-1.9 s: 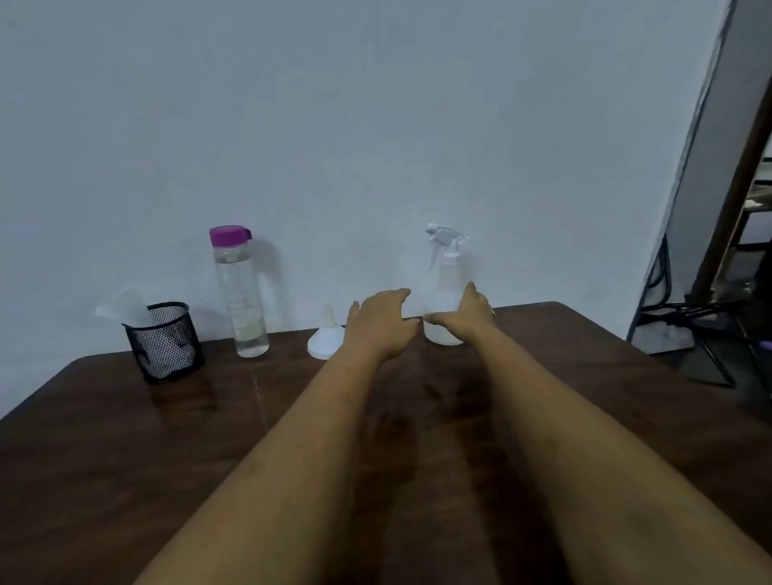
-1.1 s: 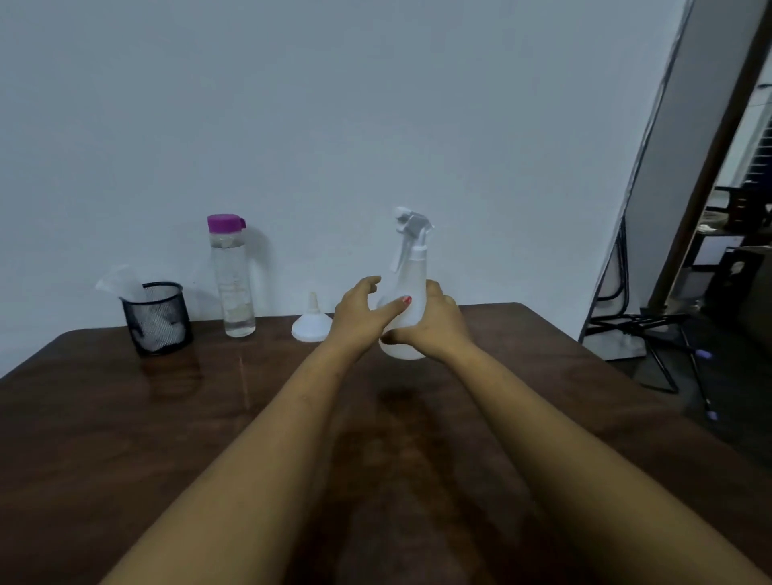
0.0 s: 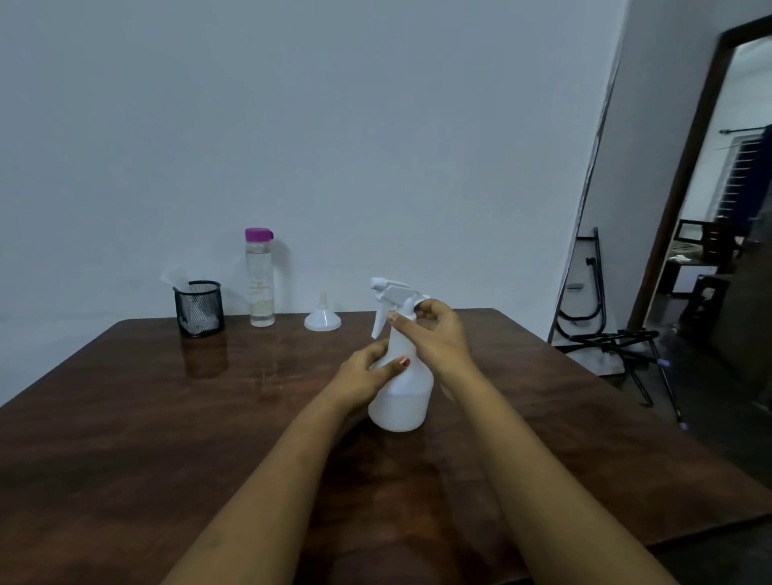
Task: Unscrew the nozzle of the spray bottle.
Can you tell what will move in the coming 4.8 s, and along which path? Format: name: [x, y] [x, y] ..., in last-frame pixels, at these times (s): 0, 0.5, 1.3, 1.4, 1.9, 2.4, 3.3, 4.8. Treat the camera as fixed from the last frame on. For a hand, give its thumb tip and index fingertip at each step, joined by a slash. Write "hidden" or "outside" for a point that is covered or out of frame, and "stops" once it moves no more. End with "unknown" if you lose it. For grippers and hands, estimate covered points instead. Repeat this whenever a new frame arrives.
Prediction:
white spray bottle body: [402, 386] [401, 388] [400, 387] [400, 388] [401, 386] [403, 384] [404, 378] [408, 367]
white spray nozzle with tube: [398, 297] [404, 301] [409, 299] [410, 297] [404, 299] [424, 290] [459, 192] [472, 394]
left hand: [411, 356]/[407, 342] [407, 356]/[407, 344] [411, 355]/[406, 342] [411, 354]/[408, 341] [409, 352]/[404, 340] [409, 353]/[404, 340] [412, 351]/[397, 341] [369, 369]/[375, 333]
right hand: [388, 314]/[403, 307] [401, 316]/[403, 304] [398, 313]/[420, 293] [400, 310]/[418, 286] [391, 328]/[421, 292] [399, 309]/[417, 280] [439, 208]/[480, 165] [478, 383]/[438, 371]

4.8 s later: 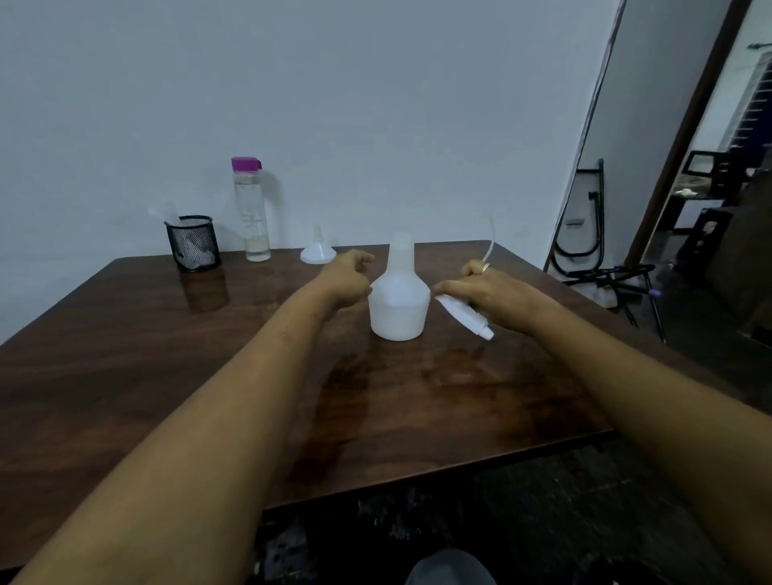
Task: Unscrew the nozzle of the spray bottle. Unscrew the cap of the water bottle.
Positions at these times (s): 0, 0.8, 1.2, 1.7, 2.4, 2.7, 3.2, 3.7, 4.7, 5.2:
white spray nozzle with tube: [464, 314] [470, 333] stops
clear water bottle: [252, 215] [252, 215] [252, 215] [252, 215] [251, 214] [249, 218] [271, 254] [301, 285] [286, 276] [285, 271]
purple bottle cap: [246, 164] [246, 164] [246, 164] [246, 164] [244, 164] [243, 162] [257, 168] [294, 200] [279, 191] [276, 191]
left hand: [365, 292]/[370, 259] [373, 294]/[376, 269] [351, 272]/[357, 244] [194, 227]/[197, 196] [203, 218]/[205, 196] [205, 187]/[199, 172] [262, 171]/[257, 156] [303, 211]/[298, 193] [323, 185]/[272, 176] [294, 195]/[266, 174]
right hand: [470, 302]/[432, 292] [462, 317]/[439, 313] [450, 239]/[430, 228] [280, 205]/[279, 187] [234, 211]/[259, 199] [233, 215]/[255, 201] [249, 249]/[270, 221] [281, 283]/[296, 251] [264, 267]/[284, 243] [258, 270]/[283, 243]

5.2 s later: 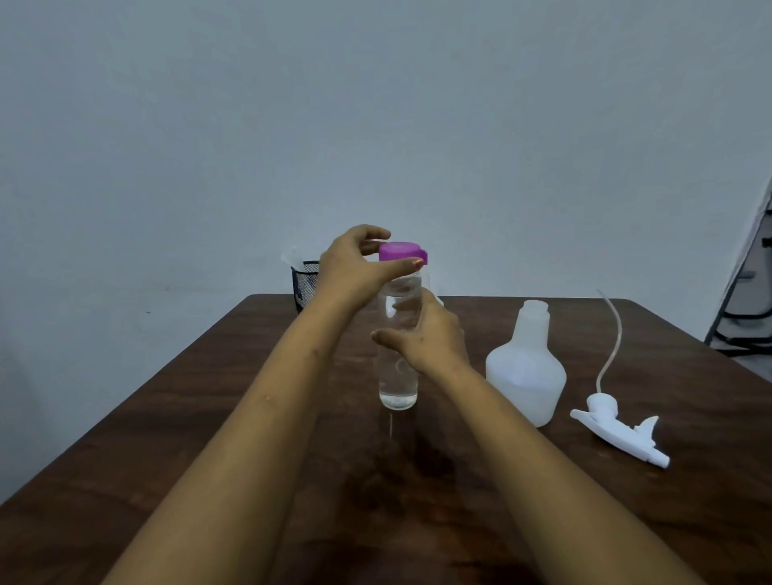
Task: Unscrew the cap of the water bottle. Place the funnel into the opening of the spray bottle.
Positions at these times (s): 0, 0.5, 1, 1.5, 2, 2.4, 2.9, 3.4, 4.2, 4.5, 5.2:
clear water bottle: [399, 333] [400, 335] [399, 334] [400, 331] [399, 330] [399, 328] [361, 323] [351, 319] stops
purple bottle cap: [402, 253] [405, 251] [402, 254] [403, 242] [322, 348] [328, 421] [298, 415] stops
white plastic funnel: [426, 300] [426, 300] [426, 300] [426, 300] [426, 300] [426, 300] [426, 300] [426, 300] [421, 298] [413, 299] [444, 208]
left hand: [419, 258]/[392, 235] [446, 246]/[379, 220] [396, 263]/[382, 223] [440, 236]/[398, 217] [342, 341]/[328, 328] [339, 434]/[318, 418] [311, 433]/[302, 387] [301, 318]/[297, 299] [315, 306]/[319, 299] [321, 309]/[323, 302] [335, 228]/[327, 200]
right hand: [373, 330]/[400, 302] [371, 334]/[398, 304] [371, 333]/[401, 301] [370, 335]/[400, 304] [369, 341]/[425, 284] [375, 383]/[412, 327] [348, 366]/[372, 325] [408, 360]/[397, 328] [400, 301]/[408, 283] [407, 298]/[408, 287] [446, 235]/[461, 210]

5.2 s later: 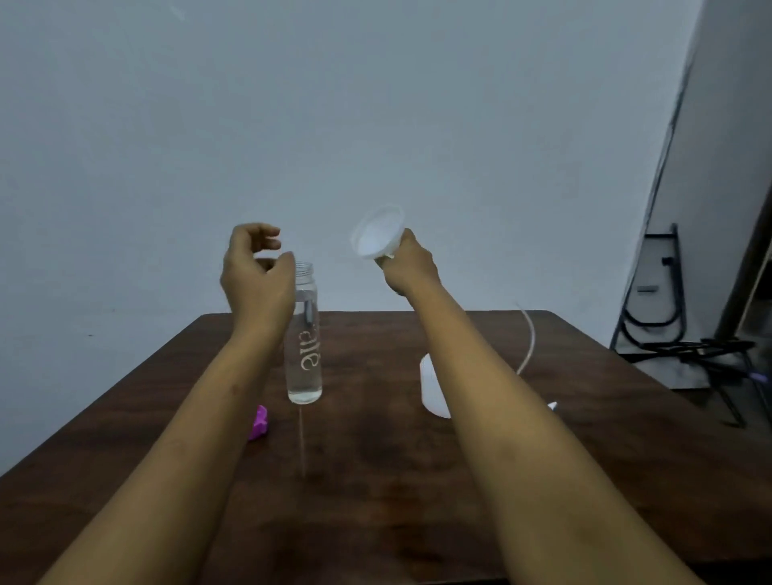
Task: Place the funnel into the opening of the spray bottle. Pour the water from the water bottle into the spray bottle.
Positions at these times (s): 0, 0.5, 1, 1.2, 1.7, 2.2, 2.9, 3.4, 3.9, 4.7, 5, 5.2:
white spray bottle body: [437, 379] [437, 379] [452, 372] [429, 374] [398, 372] stops
clear water bottle: [303, 335] [303, 335] [303, 335] [303, 335] [303, 335] [303, 335] [305, 328] [332, 213] [443, 155] [465, 296] stops
white plastic funnel: [379, 235] [482, 272] [461, 283] [438, 289] [392, 292] [392, 292] stops
left hand: [283, 252]/[276, 230] [456, 355]/[424, 313] [464, 361]/[437, 338] [441, 359]/[418, 336] [407, 358]/[391, 334] [340, 318]/[328, 301] [322, 334]/[299, 318] [348, 214]/[326, 194] [396, 228]/[345, 168] [420, 286]/[376, 273] [424, 296]/[389, 269] [415, 312]/[380, 272]
right hand: [382, 257]/[395, 237] [454, 286]/[461, 292] [440, 301]/[445, 300] [421, 310]/[426, 303] [388, 312]/[392, 310] [388, 313]/[387, 311] [379, 306]/[403, 262] [330, 212]/[352, 184] [418, 142]/[434, 137] [448, 302]/[459, 273] [448, 304]/[455, 275] [448, 305]/[453, 277]

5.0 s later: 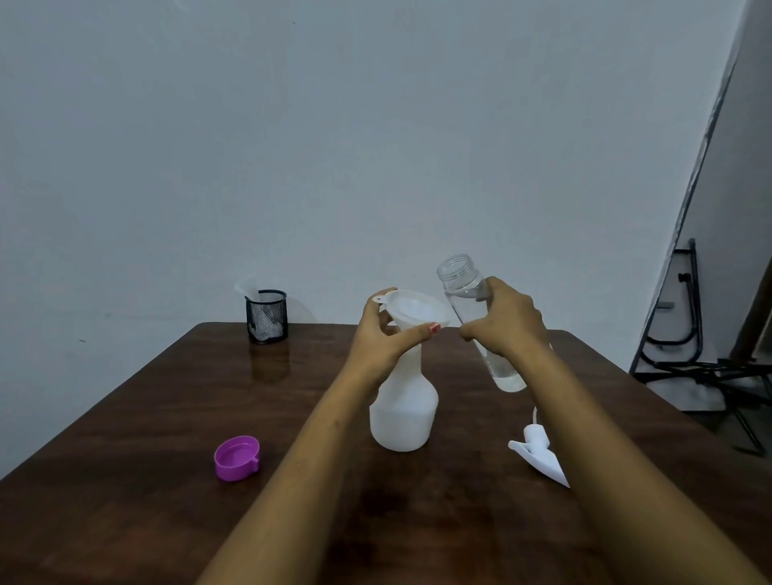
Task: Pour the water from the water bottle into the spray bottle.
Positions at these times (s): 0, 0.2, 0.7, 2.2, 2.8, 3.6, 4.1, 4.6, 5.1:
clear water bottle: [482, 323] [479, 325] [484, 313] [499, 296] [502, 295] [506, 291] [506, 291] [509, 289] [510, 285]
left hand: [443, 325]/[402, 289] [430, 340]/[392, 292] [424, 376]/[404, 340] [424, 377]/[404, 350] stops
right hand: [466, 331]/[474, 298] [466, 332]/[473, 300] [473, 324]/[472, 285] [501, 303]/[482, 268] [503, 302]/[484, 265] [507, 300]/[485, 265] [506, 303]/[483, 266] [510, 300]/[486, 262] [509, 297]/[486, 258]

